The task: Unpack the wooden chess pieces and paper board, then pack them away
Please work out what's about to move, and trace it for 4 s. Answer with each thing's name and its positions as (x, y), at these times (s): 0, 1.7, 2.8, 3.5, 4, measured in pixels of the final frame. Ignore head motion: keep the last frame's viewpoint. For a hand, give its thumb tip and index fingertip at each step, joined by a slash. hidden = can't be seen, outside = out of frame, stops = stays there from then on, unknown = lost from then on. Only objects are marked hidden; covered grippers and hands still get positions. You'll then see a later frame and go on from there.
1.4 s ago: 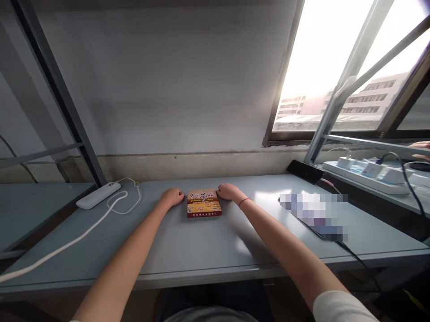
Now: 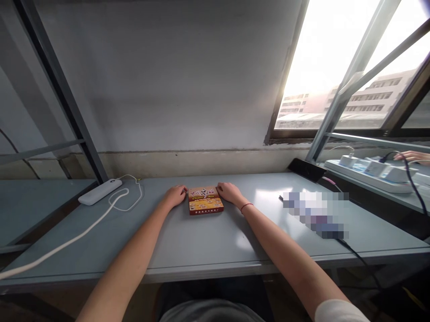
red and yellow box lid: (205, 199) (195, 190) (172, 204) (164, 201) (164, 201)
box tray of wooden chess pieces: hidden (206, 200) (205, 199) (196, 199) (195, 199)
right hand: (218, 188)/(219, 192) (204, 182)/(200, 173) (216, 195)/(218, 200) (208, 196)/(208, 199) (207, 196)/(207, 200)

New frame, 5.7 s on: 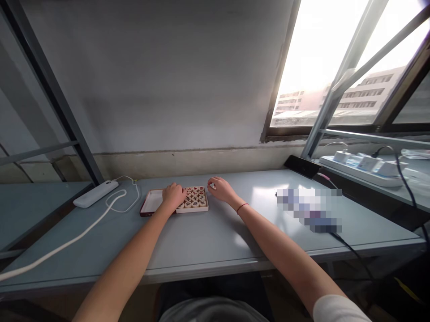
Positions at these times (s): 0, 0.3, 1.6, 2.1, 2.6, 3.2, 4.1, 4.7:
left hand: (183, 189)/(181, 194) (182, 188)/(181, 191) (175, 186)/(175, 182) (178, 190)/(178, 188) (178, 190)/(180, 189) (178, 190)/(180, 188) (178, 189)/(179, 186) (189, 187)/(186, 194)
right hand: (210, 186)/(208, 186) (209, 186)/(208, 186) (216, 186)/(216, 184) (217, 188)/(216, 186) (217, 187)/(215, 184) (217, 186)/(214, 184) (215, 184)/(214, 180) (202, 186)/(204, 187)

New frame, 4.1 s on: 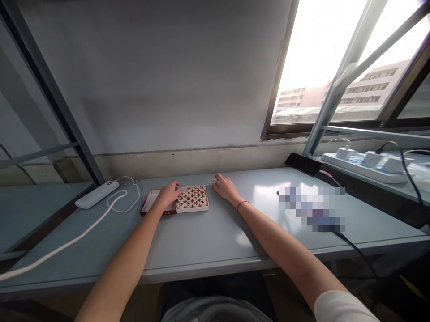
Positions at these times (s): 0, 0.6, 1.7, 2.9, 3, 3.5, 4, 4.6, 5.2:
round wooden chess piece: hidden (203, 187) (221, 182) hidden hidden hidden hidden hidden hidden
round wooden chess piece: hidden hidden hidden (195, 182) (200, 184) (220, 182) (219, 182) hidden hidden
left hand: (178, 189)/(179, 186) (188, 187)/(186, 193) (185, 188)/(183, 197) (192, 180)/(191, 182) (192, 180)/(191, 182) (189, 184)/(189, 185) (188, 187)/(189, 188) (188, 188)/(188, 190) (189, 187)/(187, 197)
right hand: (215, 183)/(214, 179) (202, 185)/(204, 186) (221, 183)/(220, 181) (194, 186)/(194, 183) (199, 183)/(198, 182) (220, 184)/(220, 183) (221, 184)/(218, 179) (221, 184)/(214, 180) (211, 184)/(206, 183)

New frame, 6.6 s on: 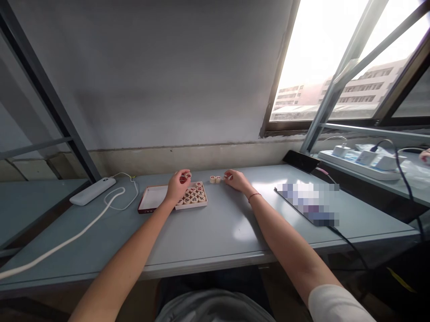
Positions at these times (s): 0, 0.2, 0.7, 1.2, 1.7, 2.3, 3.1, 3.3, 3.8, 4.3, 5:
round wooden chess piece: (189, 174) (193, 177) (204, 174) (225, 177) stops
left hand: (189, 178)/(190, 173) (195, 182)/(195, 176) (201, 187)/(199, 178) (197, 187)/(198, 179) (196, 186)/(196, 178) (196, 187)/(196, 179) (194, 185)/(195, 188) (198, 185)/(201, 183) (196, 184)/(198, 183) stops
right hand: (228, 181)/(225, 176) (221, 180)/(220, 175) (207, 176)/(206, 175) (226, 180)/(224, 178) (225, 181)/(223, 179) (222, 181)/(222, 176) (209, 185)/(203, 183) (207, 187)/(201, 183) (202, 186)/(201, 181) (202, 185)/(195, 183) (205, 185)/(198, 185)

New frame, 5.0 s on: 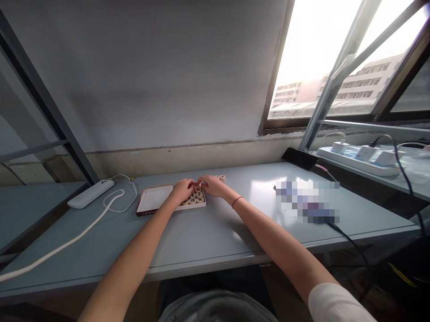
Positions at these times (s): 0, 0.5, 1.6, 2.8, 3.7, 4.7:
round wooden chess piece: hidden hidden hidden hidden (201, 181) (232, 179)
right hand: (204, 185)/(197, 185) (200, 185)/(198, 186) (203, 185)/(198, 186) (203, 185)/(198, 187) (201, 182)/(197, 183) (234, 175)/(234, 180)

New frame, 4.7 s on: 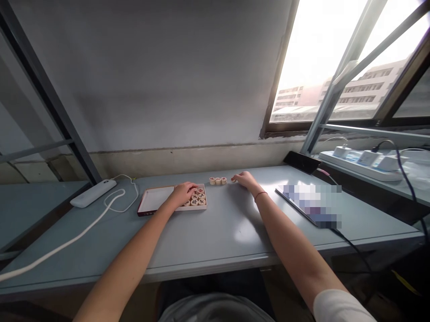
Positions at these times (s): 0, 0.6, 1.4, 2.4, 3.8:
round wooden chess piece: hidden (198, 178) (232, 178) hidden (229, 179)
left hand: (194, 188)/(198, 188) (198, 181)/(199, 177) (199, 186)/(201, 173) (197, 188)/(201, 178) (186, 186)/(187, 183)
right hand: (235, 177)/(235, 182) (207, 178)/(205, 178) (231, 179)/(231, 175) (214, 182)/(210, 175) (226, 183)/(227, 175)

